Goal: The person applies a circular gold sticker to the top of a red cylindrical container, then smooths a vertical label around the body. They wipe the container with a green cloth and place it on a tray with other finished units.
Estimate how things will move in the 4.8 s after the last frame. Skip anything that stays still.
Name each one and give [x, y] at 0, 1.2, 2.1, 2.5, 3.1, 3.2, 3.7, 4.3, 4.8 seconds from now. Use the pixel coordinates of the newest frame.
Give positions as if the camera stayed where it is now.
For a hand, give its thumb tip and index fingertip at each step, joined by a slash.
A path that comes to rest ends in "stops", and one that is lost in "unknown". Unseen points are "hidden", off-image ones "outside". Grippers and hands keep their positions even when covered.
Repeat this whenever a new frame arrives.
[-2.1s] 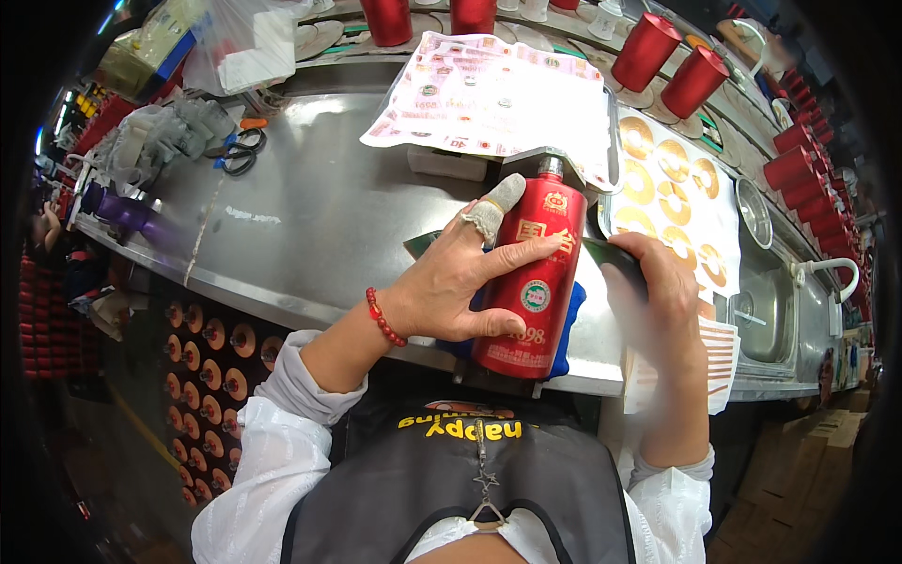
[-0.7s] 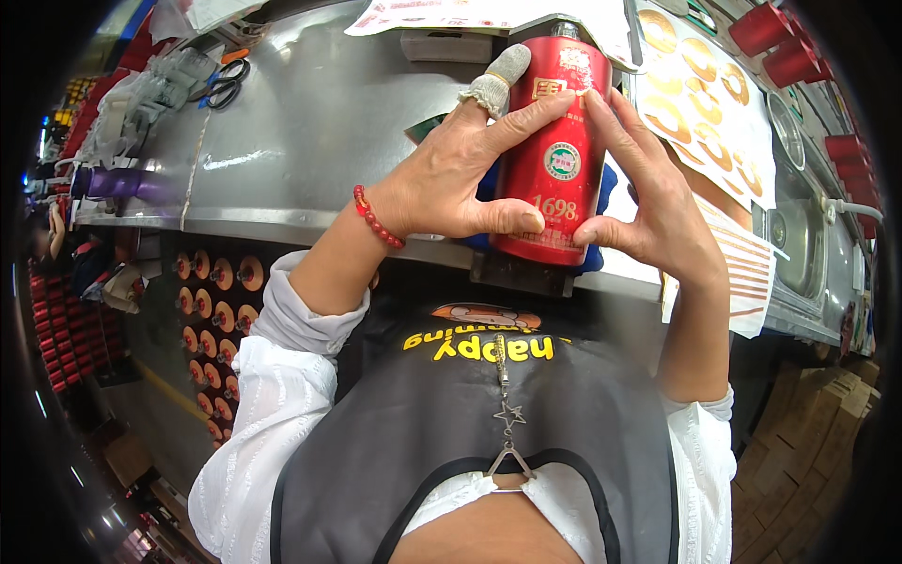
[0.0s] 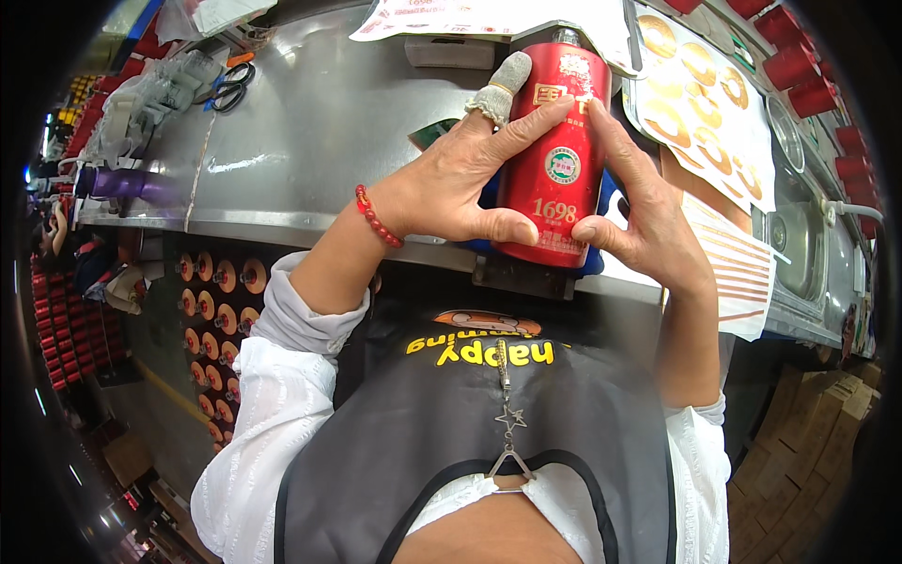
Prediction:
green plastic scraper: [430, 135] [463, 155] [533, 103] [511, 164] [469, 155] [532, 123] [530, 78] [462, 177] [494, 176]
green plastic scraper: hidden [562, 92] [617, 102] [641, 169] [641, 183] [608, 155] [631, 112] [622, 204] [629, 203]
left hand: [533, 254]/[570, 112] [457, 153]/[454, 116] [535, 90]/[527, 71] [520, 147]/[504, 125] [484, 140]/[477, 124] [514, 111]/[504, 93] [535, 83]/[514, 63] [472, 172]/[472, 141] [501, 172]/[503, 133]
right hand: [567, 266]/[593, 103] [588, 121]/[582, 103] [615, 98]/[618, 83] [628, 168]/[630, 135] [631, 177]/[637, 144] [617, 143]/[617, 113] [637, 92]/[629, 69] [618, 192]/[624, 161] [605, 194]/[612, 167]

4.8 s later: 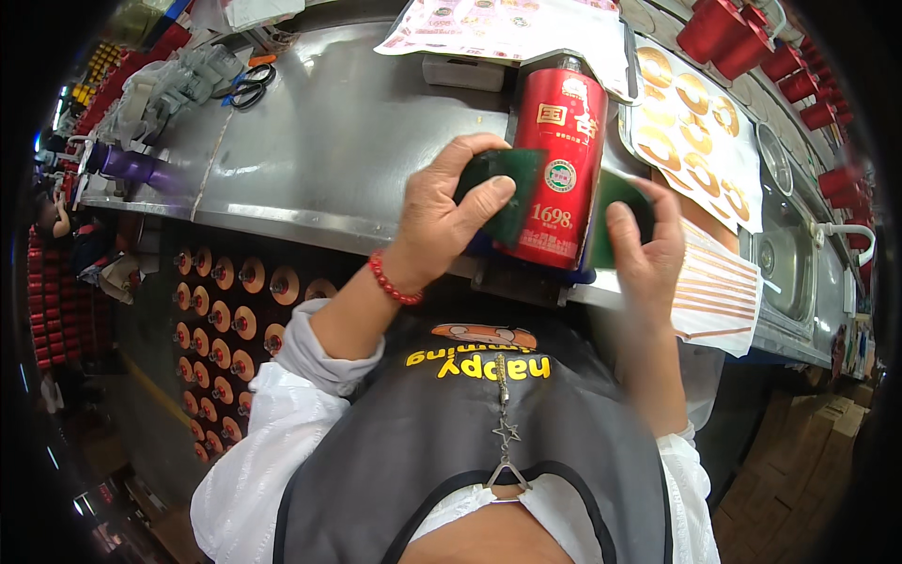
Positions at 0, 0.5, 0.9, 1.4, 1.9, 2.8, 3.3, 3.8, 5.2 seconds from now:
green plastic scraper: [502, 190] [535, 124] [450, 119] [423, 162] stops
green plastic scraper: [619, 219] [606, 151] [695, 140] hidden hidden hidden hidden hidden hidden
thin gold decal strip: hidden hidden hidden [678, 330] [680, 324] [549, 256] stops
left hand: [508, 186]/[512, 153] [541, 111]/[542, 94] [455, 100]/[457, 94] [444, 186]/[434, 137] [510, 253]/[508, 161] [520, 250]/[502, 250] [510, 247]/[492, 250] stops
right hand: [598, 210]/[605, 187] [590, 141]/[598, 129] [687, 139]/[679, 115] [681, 342]/[691, 326] [687, 333]/[693, 334] [573, 264]/[585, 266] [566, 266]/[583, 268] stops

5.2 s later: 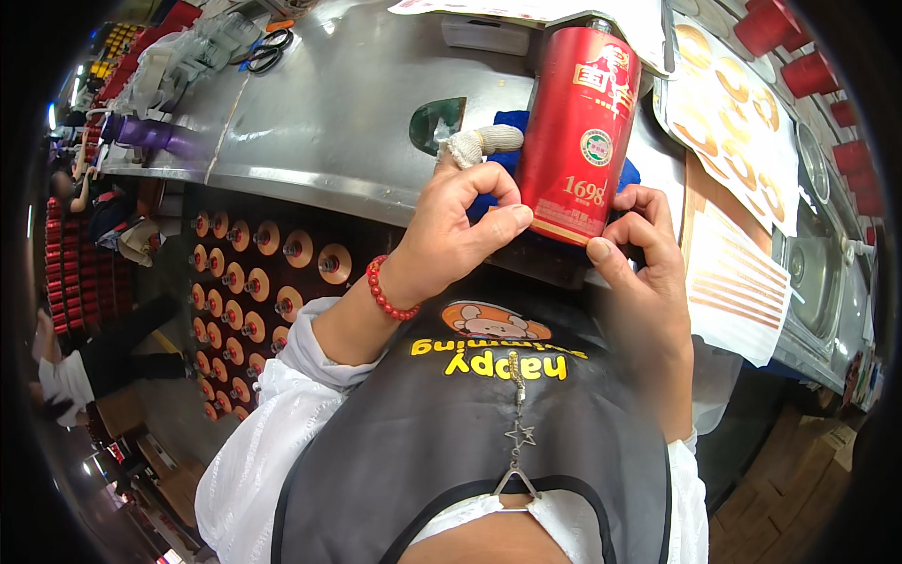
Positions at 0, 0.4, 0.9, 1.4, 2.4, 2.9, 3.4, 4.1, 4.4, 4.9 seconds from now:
thin gold decal strip: [560, 231] [562, 233] [558, 231] [558, 229] [568, 231] [561, 233] [607, 250] [607, 252] [593, 247] [593, 246]
left hand: [520, 218]/[502, 215] [526, 222]/[507, 219] [523, 214]/[504, 214] [519, 216]/[508, 214] [506, 251]/[528, 230] [552, 238]/[568, 198] [558, 264]/[586, 266] [550, 262]/[565, 266] [528, 255]/[554, 261] [532, 250]/[561, 255]
right hand: [585, 246]/[605, 250] [588, 248]/[607, 252] [586, 246]/[604, 250] [592, 245]/[612, 252] [594, 250]/[613, 251] [593, 251]/[607, 250] [611, 256]/[622, 258] [622, 262]/[633, 267] [635, 266]/[647, 275] [623, 259]/[634, 268]

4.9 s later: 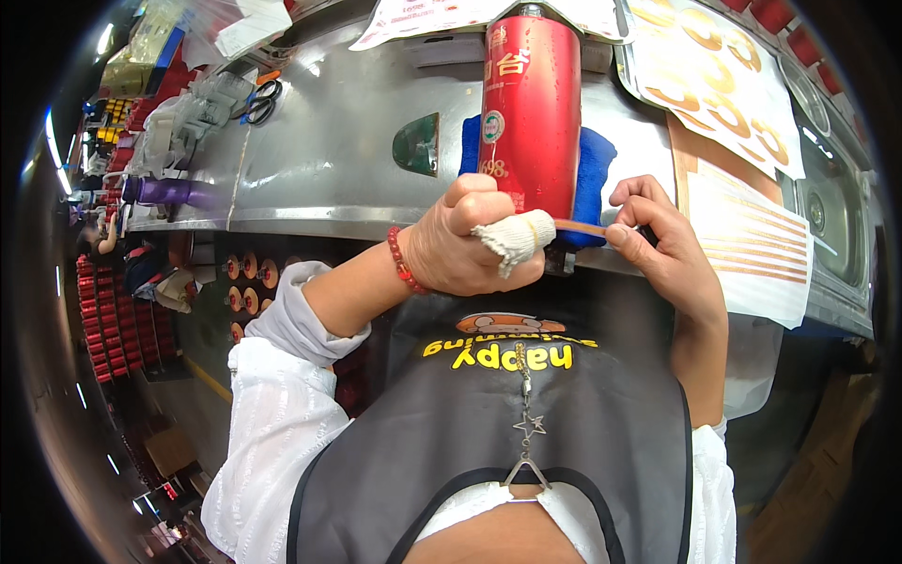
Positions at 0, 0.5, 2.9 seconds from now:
thin gold decal strip: [576, 227] [586, 225] [534, 215]
left hand: [520, 243]/[543, 241] [520, 237]/[542, 247] [507, 224]/[475, 152]
right hand: [609, 234]/[626, 243] [604, 234]/[619, 236] [585, 232]/[602, 228]

